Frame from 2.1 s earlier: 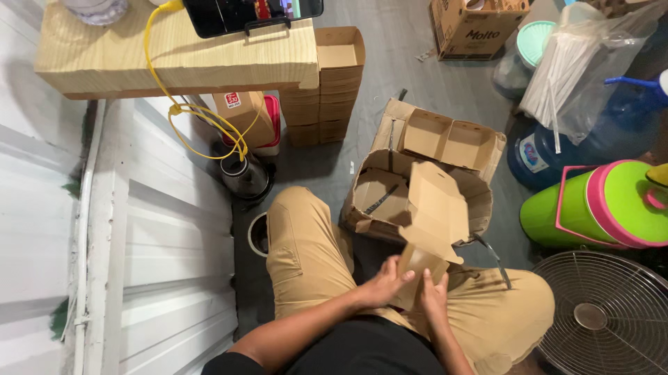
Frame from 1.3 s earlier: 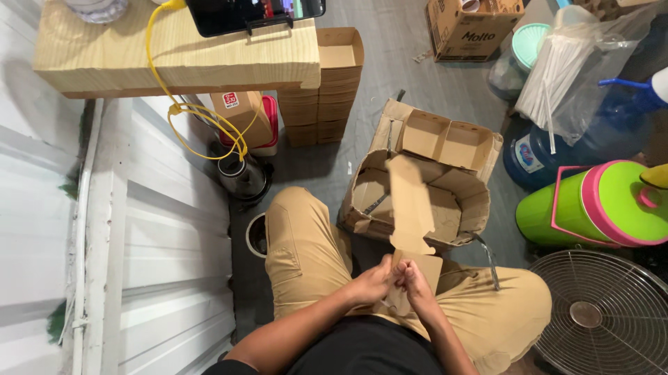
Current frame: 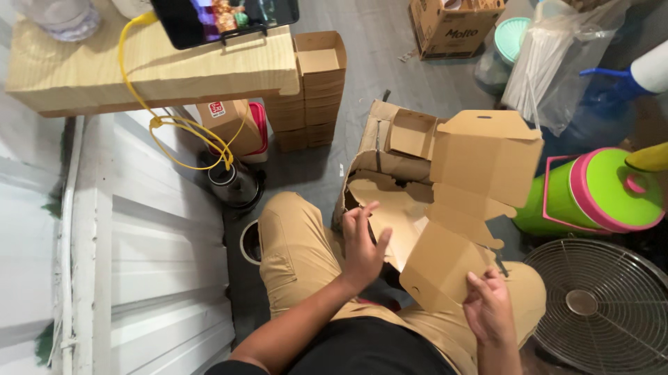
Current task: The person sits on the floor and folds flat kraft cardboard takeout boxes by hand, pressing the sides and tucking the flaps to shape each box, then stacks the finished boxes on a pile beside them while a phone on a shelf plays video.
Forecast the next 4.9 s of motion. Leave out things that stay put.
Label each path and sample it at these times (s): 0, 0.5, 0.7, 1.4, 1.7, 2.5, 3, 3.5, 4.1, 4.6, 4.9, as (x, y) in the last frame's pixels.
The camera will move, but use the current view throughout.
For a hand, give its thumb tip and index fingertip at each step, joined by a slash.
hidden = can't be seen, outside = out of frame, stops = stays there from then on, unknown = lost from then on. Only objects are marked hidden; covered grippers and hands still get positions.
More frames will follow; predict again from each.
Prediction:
kraft cardboard takeout box: (470, 208) (441, 221) (468, 236) (441, 253) (453, 252) (495, 247) (488, 248) (487, 267) (482, 237) (465, 226) (421, 221)
left hand: (388, 227)/(377, 206) (407, 290)/(409, 277) (403, 275)/(398, 267) (394, 271)/(386, 266) (395, 284)/(396, 270) (402, 270)/(394, 267) (402, 270)/(394, 267) (401, 268)/(394, 264) (402, 290)/(397, 227) (406, 287)/(391, 233) (399, 292)/(391, 244)
right hand: (473, 273)/(478, 261) (428, 273)/(427, 250) (422, 274)/(424, 254) (411, 268)/(400, 258) (421, 269)/(414, 256) (420, 269)/(420, 255) (420, 271)/(420, 256) (419, 270)/(418, 256) (420, 280)/(417, 264) (417, 278)/(410, 264) (414, 295)/(411, 276)

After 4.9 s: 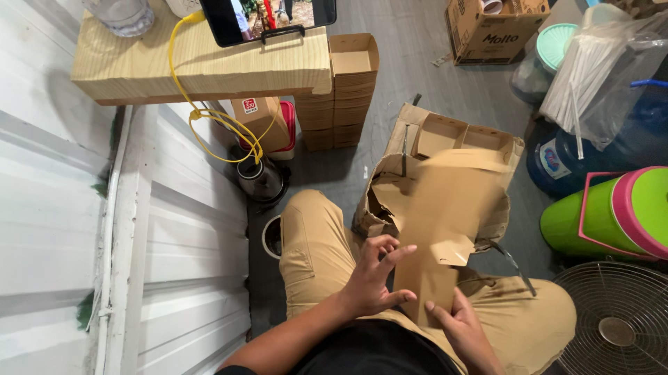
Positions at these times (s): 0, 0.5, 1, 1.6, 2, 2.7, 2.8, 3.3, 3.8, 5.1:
kraft cardboard takeout box: (444, 229) (412, 274) (413, 274) (417, 274) (412, 270) (408, 263) (408, 263) (407, 264) (409, 264) (450, 287)
left hand: (415, 299)/(410, 249) (393, 318)/(406, 309) (392, 323)/(395, 315) (400, 321)/(404, 314) (402, 326)/(405, 312) (402, 324)/(402, 311) (403, 326)/(403, 311) (402, 326)/(404, 311) (405, 331)/(406, 313) (431, 330)/(426, 242)
right hand: (431, 303)/(429, 284) (415, 318)/(404, 313) (413, 316)/(410, 324) (416, 314)/(402, 311) (411, 312)/(401, 318) (411, 313)/(398, 311) (411, 313)/(400, 310) (413, 313)/(400, 315) (415, 317)/(403, 316) (482, 300)/(455, 274)

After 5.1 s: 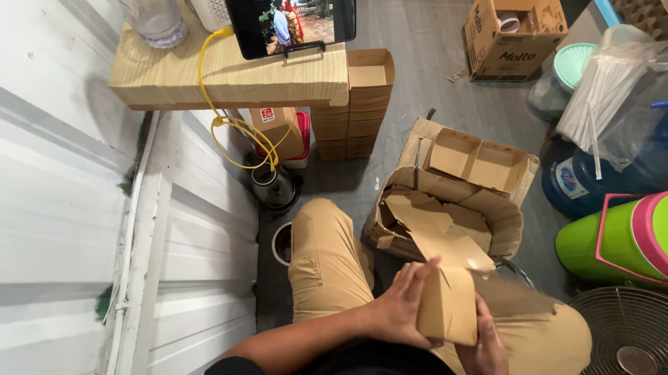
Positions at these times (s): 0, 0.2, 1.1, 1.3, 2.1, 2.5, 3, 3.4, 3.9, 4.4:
kraft cardboard takeout box: (459, 304) (483, 296) (447, 320) (448, 320) (454, 321) (455, 325) (454, 323) (454, 322) (455, 321) (457, 317)
left hand: (438, 347)/(436, 257) (424, 297)/(418, 247) (414, 322)/(413, 302) (408, 313)/(403, 302) (404, 331)/(424, 317) (402, 337)/(417, 317) (414, 346)/(406, 306) (416, 341)/(409, 306) (412, 343)/(412, 319) (422, 337)/(417, 326)
right hand: (492, 320)/(464, 291) (428, 368)/(437, 305) (413, 336)/(406, 330) (416, 333)/(405, 325) (419, 336)/(412, 324) (420, 346)/(419, 345) (424, 342)/(418, 337) (423, 343)/(420, 337) (420, 343)/(412, 327) (422, 337)/(412, 328)

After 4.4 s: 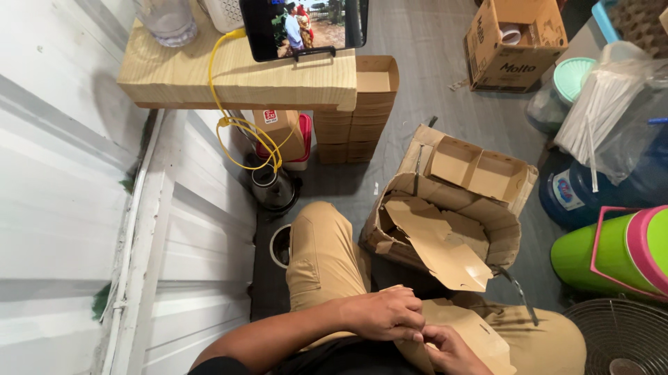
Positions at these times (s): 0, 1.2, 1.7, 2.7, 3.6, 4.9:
kraft cardboard takeout box: (453, 325) (459, 278) (492, 286) (479, 284) (461, 295) (467, 282)
left hand: (418, 344)/(413, 333) (438, 323)/(451, 291) (448, 340)/(451, 323) (444, 317)/(428, 306) (441, 339)/(447, 266) (431, 276)/(437, 275)
right hand: (417, 344)/(406, 335) (463, 314)/(471, 294) (482, 320)/(489, 302) (462, 319)/(476, 296) (460, 333)/(464, 305) (516, 312)/(491, 297)

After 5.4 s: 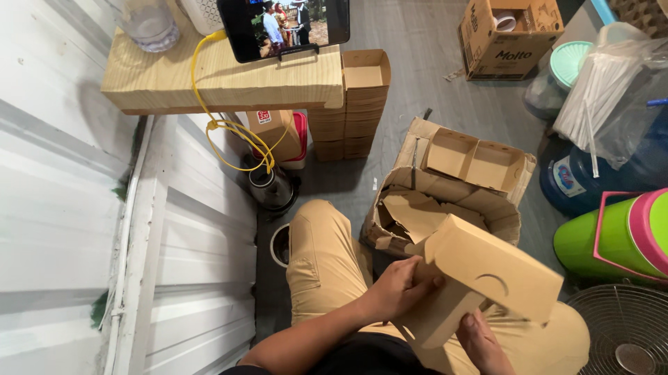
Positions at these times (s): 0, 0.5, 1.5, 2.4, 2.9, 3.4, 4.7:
kraft cardboard takeout box: (480, 281) (485, 279) (507, 279) (486, 293) (493, 291) (492, 293) (488, 298)
left hand: (441, 281)/(437, 274) (441, 281)/(440, 280) (445, 314)/(433, 300) (410, 288)/(427, 280) (437, 314)/(443, 297) (435, 296)/(427, 290) (441, 324)/(438, 266)
right hand: (467, 315)/(451, 287) (469, 295)/(456, 300) (492, 289)/(483, 285) (483, 324)/(459, 294) (465, 301)/(464, 286) (454, 304)/(462, 284) (459, 314)/(472, 291)

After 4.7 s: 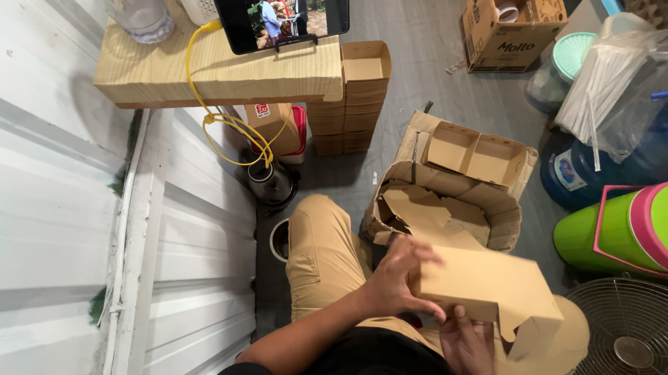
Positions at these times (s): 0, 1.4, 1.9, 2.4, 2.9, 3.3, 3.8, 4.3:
kraft cardboard takeout box: (488, 292) (432, 301) (430, 305) (432, 305) (435, 315) (429, 316) (430, 318) (444, 302)
left hand: (441, 318)/(438, 261) (404, 341)/(409, 320) (394, 337)/(401, 323) (399, 333)/(403, 321) (403, 333)/(424, 302) (404, 343)/(429, 280) (410, 341)/(430, 287) (429, 358)/(428, 277)
right hand: (459, 308)/(472, 285) (423, 332)/(419, 306) (422, 324)/(416, 308) (423, 326)/(416, 308) (425, 331)/(415, 313) (421, 328)/(410, 319) (422, 331)/(411, 320) (457, 314)/(447, 294)

